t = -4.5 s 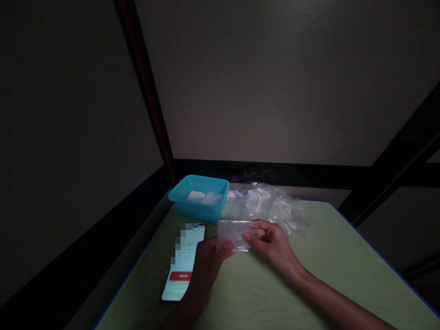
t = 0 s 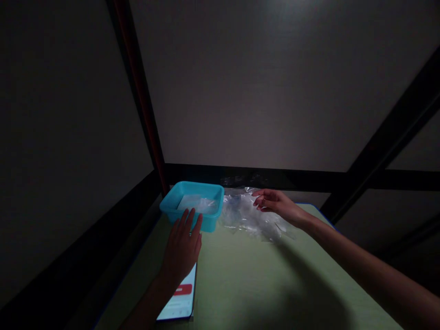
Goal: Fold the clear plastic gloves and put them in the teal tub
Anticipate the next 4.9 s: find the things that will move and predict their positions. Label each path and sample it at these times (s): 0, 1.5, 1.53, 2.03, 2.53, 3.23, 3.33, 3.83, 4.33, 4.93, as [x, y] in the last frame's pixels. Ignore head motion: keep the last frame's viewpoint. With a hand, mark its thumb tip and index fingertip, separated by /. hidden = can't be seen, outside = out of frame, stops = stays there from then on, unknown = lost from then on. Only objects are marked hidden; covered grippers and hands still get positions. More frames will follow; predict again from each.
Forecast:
clear plastic glove: [256, 218] [268, 245] [269, 247] [299, 324] [276, 324] [275, 319] [271, 313] [270, 307] [268, 314] [273, 320]
left hand: [198, 232]/[203, 216] [248, 272]/[258, 269] [249, 271]/[258, 272] [276, 302]/[264, 298] [253, 279]/[243, 270] [275, 324]/[289, 326] outside outside outside outside/[294, 327]
right hand: [257, 202]/[252, 197] [304, 270]/[289, 264] [306, 270]/[290, 263] [326, 273]/[318, 253] [310, 253]/[308, 244] [303, 280]/[295, 272] [301, 278]/[297, 277] [316, 262]/[301, 258] [282, 309]/[264, 294] [278, 295]/[264, 277]

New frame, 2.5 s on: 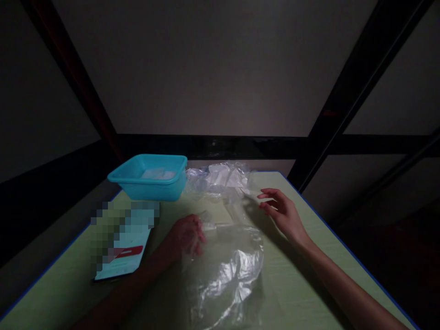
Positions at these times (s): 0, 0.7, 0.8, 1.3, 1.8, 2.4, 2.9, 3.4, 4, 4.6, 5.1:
clear plastic glove: [223, 266] [226, 264] [224, 260] [222, 255] [220, 261] [225, 265] [227, 269] stops
left hand: [205, 232]/[199, 228] [217, 263]/[231, 263] [228, 288]/[247, 274] outside/[263, 285] outside/[262, 303] [227, 272]/[240, 266] [221, 270]/[214, 223] [236, 301]/[247, 264] outside/[258, 278] [220, 259]/[226, 235] [198, 216]/[205, 214]
right hand: [259, 203]/[260, 197] [256, 230]/[250, 225] [255, 229]/[251, 228] [267, 212]/[255, 211] [231, 253]/[217, 245] [230, 243]/[221, 232] [228, 247]/[219, 227] [235, 238]/[219, 224] [233, 221]/[229, 205] [228, 238]/[222, 219] [229, 246]/[224, 239]

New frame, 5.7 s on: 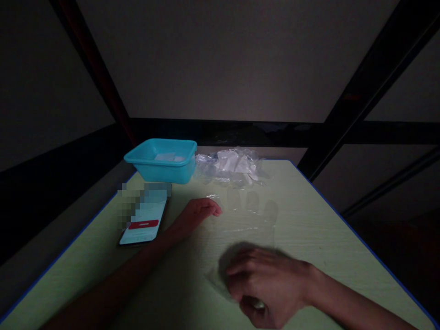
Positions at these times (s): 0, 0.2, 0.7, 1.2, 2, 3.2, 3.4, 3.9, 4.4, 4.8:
clear plastic glove: [239, 245] [238, 244] [238, 245] [247, 237] [240, 205] [232, 201] [231, 199] [241, 219] [237, 242] [239, 241]
left hand: [218, 208]/[219, 215] [215, 216]/[218, 218] [215, 214]/[218, 217] [207, 195]/[233, 228] [185, 177]/[202, 175] [235, 231]/[239, 224] [217, 217]/[226, 219] [212, 245]/[217, 256] [222, 235]/[231, 225] [250, 215]/[260, 197]
right hand: [246, 311]/[249, 309] [248, 322]/[248, 305] [224, 322]/[227, 313] [263, 213]/[265, 212] [269, 188]/[272, 188] [256, 202]/[259, 184] [259, 203]/[261, 185] [264, 204]/[263, 185] [263, 220]/[249, 186] [266, 224]/[249, 183]

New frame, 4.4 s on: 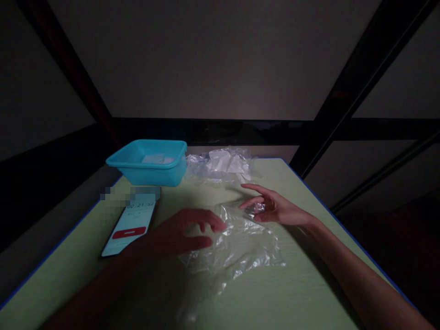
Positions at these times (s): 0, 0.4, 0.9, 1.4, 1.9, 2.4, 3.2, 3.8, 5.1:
clear plastic glove: [230, 246] [232, 246] [227, 236] [227, 234] [227, 233] [230, 222] [230, 226] [236, 240] [237, 233]
left hand: [212, 242]/[221, 230] [241, 219]/[252, 198] [221, 200]/[219, 200] [220, 199]/[221, 196] [217, 196]/[220, 199] [210, 180]/[213, 184] [200, 279]/[222, 271] [229, 296]/[231, 305] [192, 264]/[209, 236]
right hand: [255, 222]/[240, 187] [258, 227]/[240, 185] [252, 211]/[243, 185] [251, 201]/[248, 189] [254, 201]/[253, 198] [252, 182]/[253, 187] [276, 252]/[262, 252] [291, 276]/[281, 275] [284, 234]/[279, 230]

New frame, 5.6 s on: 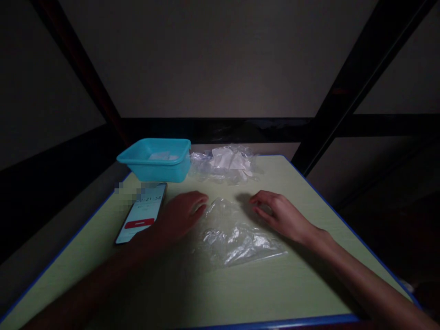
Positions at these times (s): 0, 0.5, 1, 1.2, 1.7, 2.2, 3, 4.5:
left hand: [205, 209]/[210, 203] [228, 211]/[233, 198] [206, 191]/[210, 189] [209, 205]/[208, 201] [199, 202]/[203, 193] [193, 195]/[199, 186] [225, 220]/[224, 199] [206, 204]/[209, 208]
right hand: [253, 207]/[249, 207] [236, 223]/[236, 198] [237, 221]/[237, 198] [238, 220]/[237, 198] [239, 220]/[238, 199] [234, 226]/[229, 204] unknown

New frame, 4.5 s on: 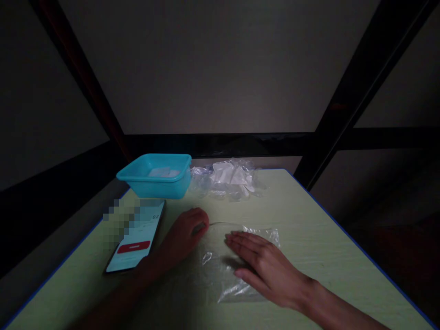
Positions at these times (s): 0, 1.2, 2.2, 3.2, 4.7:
clear plastic glove: [225, 262] [230, 266] [233, 267] [218, 281] [227, 292]
left hand: [205, 225]/[209, 230] [225, 268]/[232, 227] [207, 238]/[210, 210] [210, 243]/[215, 216] [209, 256]/[215, 226]
right hand: [231, 273]/[223, 244] [232, 264]/[230, 234] [259, 260]/[257, 257] [243, 303]/[229, 288] [244, 243]/[235, 229]

